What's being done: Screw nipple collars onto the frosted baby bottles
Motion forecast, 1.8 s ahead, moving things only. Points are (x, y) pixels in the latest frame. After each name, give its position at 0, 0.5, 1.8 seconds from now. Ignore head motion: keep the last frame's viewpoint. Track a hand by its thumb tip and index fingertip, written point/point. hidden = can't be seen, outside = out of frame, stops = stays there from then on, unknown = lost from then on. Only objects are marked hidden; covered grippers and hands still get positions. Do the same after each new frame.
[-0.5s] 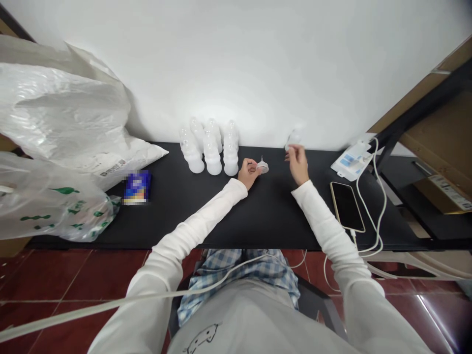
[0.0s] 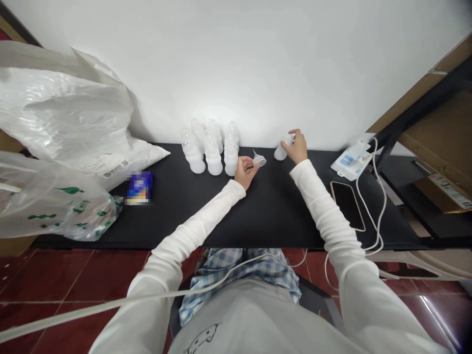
nipple collar: (259, 159) (269, 152) (277, 174)
frosted baby bottle: (284, 148) (269, 165) (255, 182)
left hand: (260, 164)/(249, 162) (267, 159)/(262, 154) (262, 167)/(270, 185)
right hand: (281, 144)/(287, 134) (270, 146)/(268, 148) (280, 175)/(279, 167)

